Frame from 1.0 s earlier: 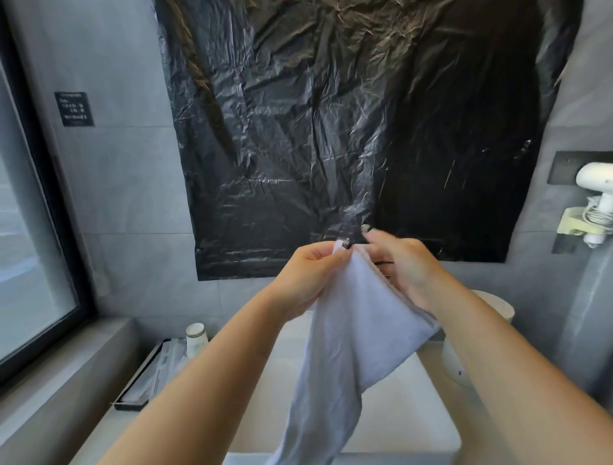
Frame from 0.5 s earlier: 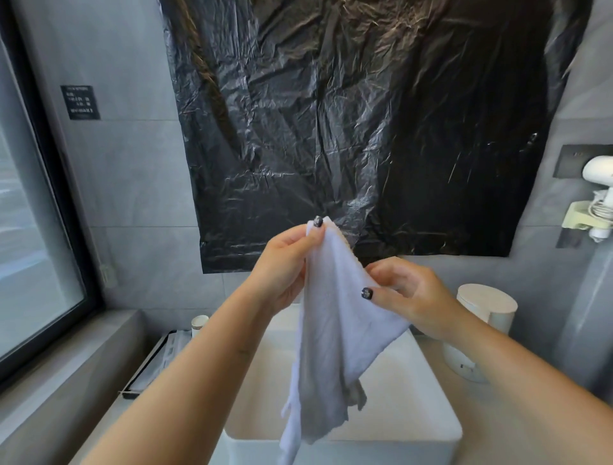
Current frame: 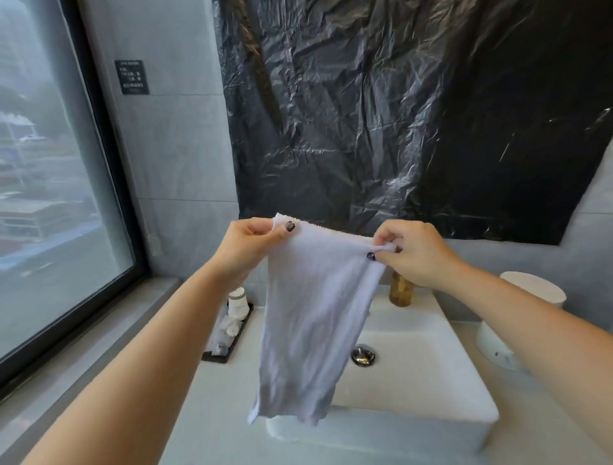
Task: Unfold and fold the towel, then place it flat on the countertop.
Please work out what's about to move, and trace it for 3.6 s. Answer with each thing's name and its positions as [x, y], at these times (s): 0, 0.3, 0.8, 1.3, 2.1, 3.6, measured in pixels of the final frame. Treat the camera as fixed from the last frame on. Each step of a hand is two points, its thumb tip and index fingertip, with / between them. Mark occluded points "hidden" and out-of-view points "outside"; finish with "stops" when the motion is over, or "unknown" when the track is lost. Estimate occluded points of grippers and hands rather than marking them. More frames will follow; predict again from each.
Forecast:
pale lavender-white towel: [314, 312] [321, 318] [410, 347] [610, 431] outside outside
left hand: [295, 225]/[297, 234] [281, 265]/[278, 264] [376, 286]/[382, 290] [545, 324]/[554, 332] outside outside
right hand: [376, 255]/[375, 254] [369, 252]/[362, 248] [495, 308]/[480, 296] outside outside outside

